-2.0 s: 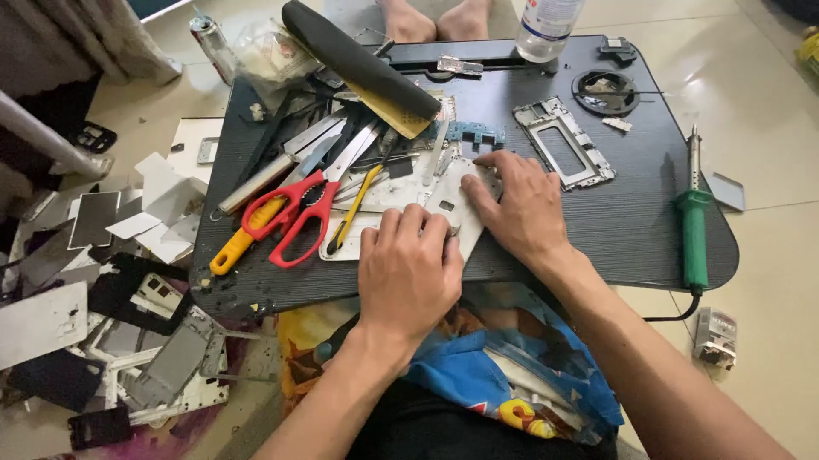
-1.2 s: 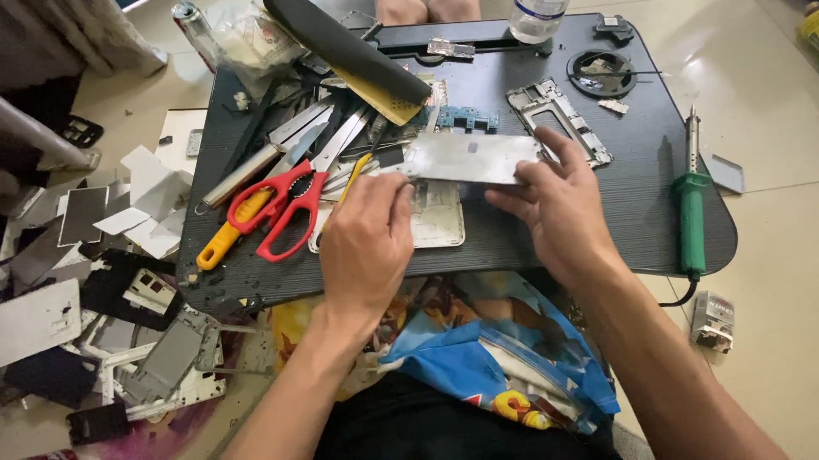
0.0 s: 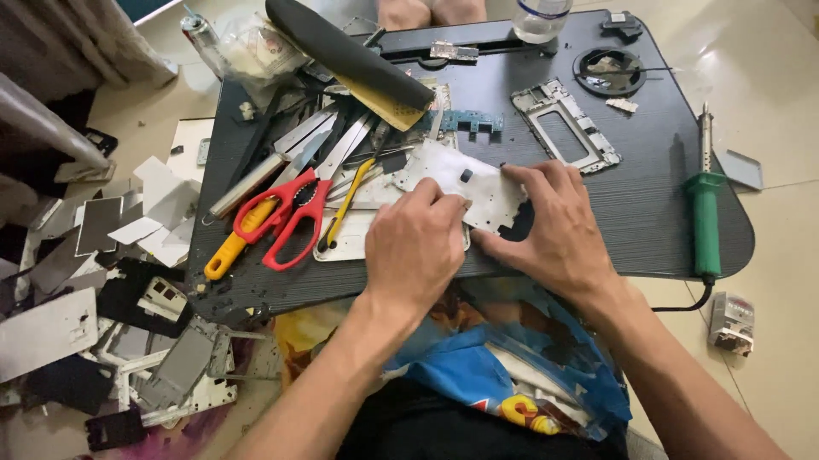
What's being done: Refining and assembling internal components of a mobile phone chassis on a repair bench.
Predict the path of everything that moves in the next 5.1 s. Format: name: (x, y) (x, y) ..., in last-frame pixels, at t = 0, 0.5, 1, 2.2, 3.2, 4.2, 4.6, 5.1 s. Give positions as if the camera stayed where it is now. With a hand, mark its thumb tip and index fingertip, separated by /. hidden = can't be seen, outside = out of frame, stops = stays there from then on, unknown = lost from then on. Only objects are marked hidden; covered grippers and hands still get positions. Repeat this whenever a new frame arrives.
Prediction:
left hand: (456, 206)/(464, 205) (416, 187)/(426, 186) (440, 210)/(458, 212) (451, 229)/(461, 228) (409, 214)/(423, 211) (454, 223)/(468, 222) (444, 217)/(458, 214) (442, 210)/(460, 205)

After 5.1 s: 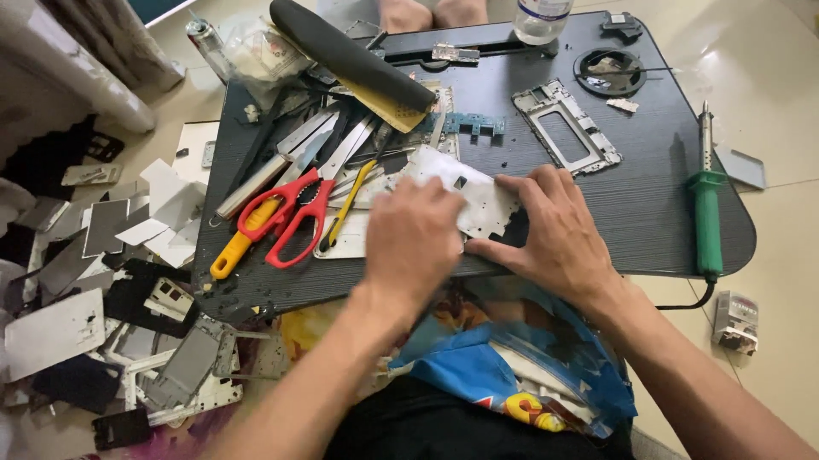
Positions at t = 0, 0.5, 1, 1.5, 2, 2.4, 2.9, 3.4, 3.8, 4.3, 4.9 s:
silver metal phone chassis plate: (465, 193) (463, 196) (461, 184) (465, 190) (472, 198) (476, 204) (462, 198) (456, 190) (482, 168) (469, 177) (450, 191)
left hand: (443, 211)/(461, 206) (435, 188)/(447, 192) (465, 202)/(476, 202) (458, 197)/(464, 199) (457, 191)/(463, 192) (461, 186)/(466, 191) (447, 211)/(454, 209) (414, 195)/(414, 192) (378, 200)/(368, 204) (421, 207)/(409, 200) (407, 185)/(413, 182)
right hand: (471, 248)/(503, 179) (472, 248)/(502, 180) (472, 249)/(500, 182) (468, 247)/(500, 182) (469, 245)/(498, 183) (467, 249)/(496, 184) (468, 248)/(494, 185) (468, 242)/(498, 174) (477, 219)/(531, 168) (469, 226)/(519, 170) (473, 233)/(492, 168)

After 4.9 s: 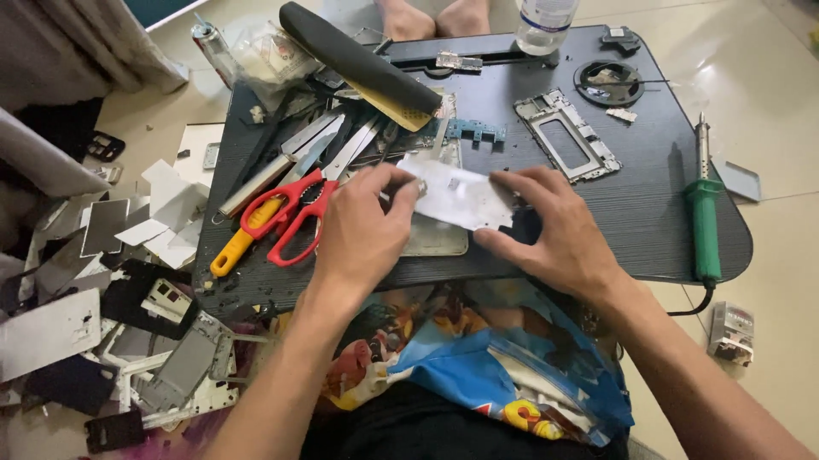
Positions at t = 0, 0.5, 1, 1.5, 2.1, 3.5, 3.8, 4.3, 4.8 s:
silver metal phone chassis plate: (453, 194) (448, 219) (449, 202) stops
left hand: (411, 187)/(416, 184) (425, 192)/(428, 194) stops
right hand: (475, 235)/(494, 173) (459, 249)/(481, 170) (453, 219)/(484, 155) (450, 217)/(484, 151) (447, 219)/(483, 152) (445, 235)/(482, 154) stops

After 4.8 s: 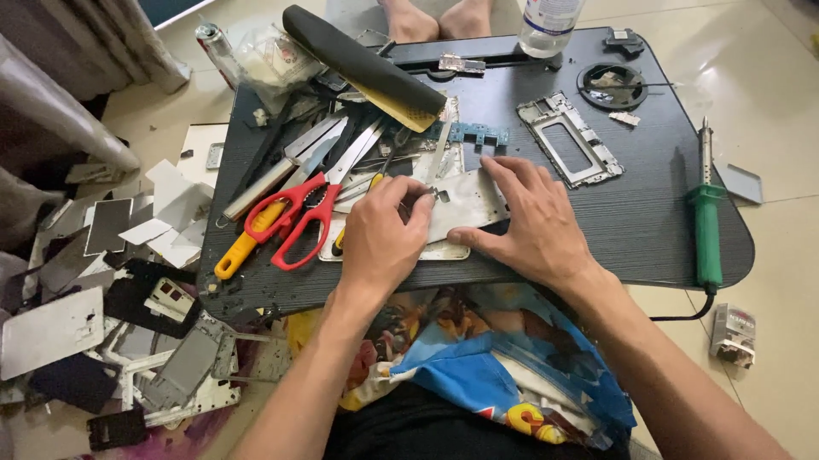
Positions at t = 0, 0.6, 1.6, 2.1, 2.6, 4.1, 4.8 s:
silver metal phone chassis plate: (450, 206) (451, 206) (459, 207) (466, 207) (471, 207) stops
small grey scraping piece: (431, 190) (432, 191) (446, 185) (457, 184) stops
left hand: (425, 198)/(426, 195) (427, 198)/(427, 196) (440, 191)/(437, 191) (453, 189)/(444, 192) (457, 193)/(448, 196) stops

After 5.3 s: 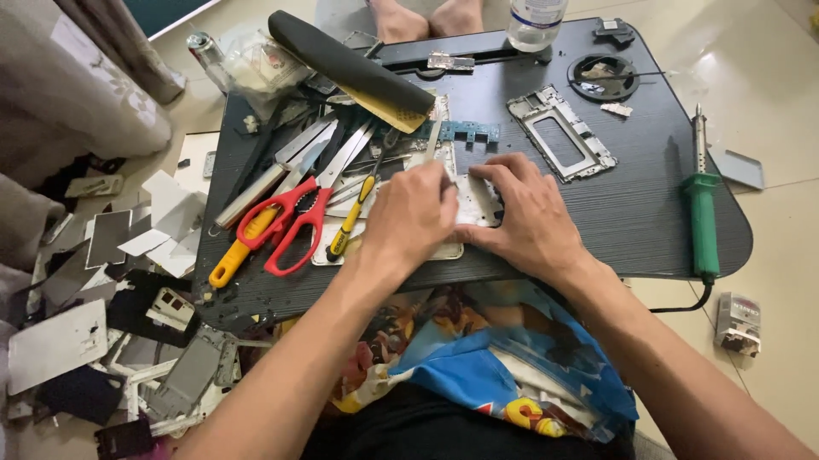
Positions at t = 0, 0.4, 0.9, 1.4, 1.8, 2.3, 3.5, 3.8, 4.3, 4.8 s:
silver metal phone chassis plate: (467, 203) (469, 204) (466, 203) (461, 205) (463, 203) (460, 204) (440, 206) (440, 206) (440, 195) (429, 195)
left hand: (450, 192)/(440, 199) (455, 196)/(443, 200) (455, 198)/(443, 201) (445, 197)/(436, 206) (449, 200)/(438, 206) (446, 200)/(437, 208) (422, 214)/(414, 219) (423, 218)/(417, 223) (412, 201)/(407, 205) (369, 176)/(373, 183)
right hand: (448, 236)/(472, 170) (450, 235)/(472, 170) (448, 236)/(473, 169) (445, 235)/(476, 170) (447, 235)/(473, 169) (443, 235)/(472, 169) (446, 234)/(470, 171) (447, 235)/(471, 172) (459, 216)/(483, 145) (504, 168)/(509, 160)

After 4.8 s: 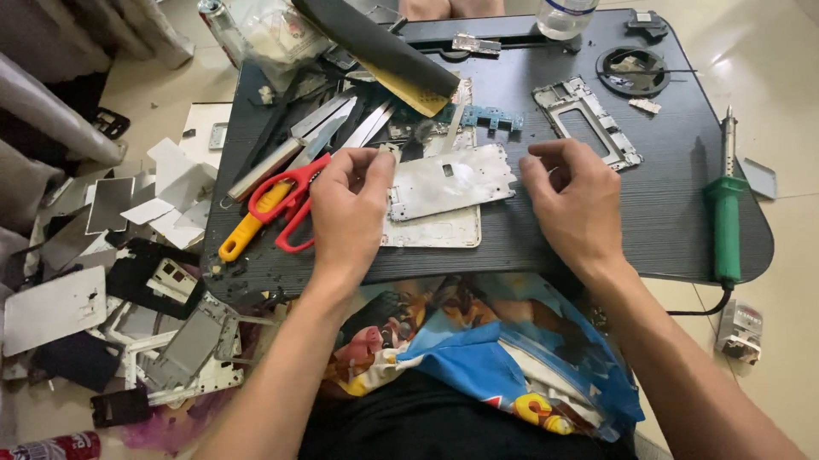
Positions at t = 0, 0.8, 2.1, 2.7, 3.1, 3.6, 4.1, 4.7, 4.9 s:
left hand: (390, 157)/(392, 166) (426, 203)/(420, 207) (413, 194)/(408, 197) (413, 193)/(415, 200) (411, 195)/(408, 201) (413, 197)/(408, 205) (413, 199)/(409, 204) (406, 187)/(405, 193) (407, 183)/(405, 190)
right hand: (526, 159)/(531, 151) (460, 223)/(491, 159) (456, 219)/(503, 171) stops

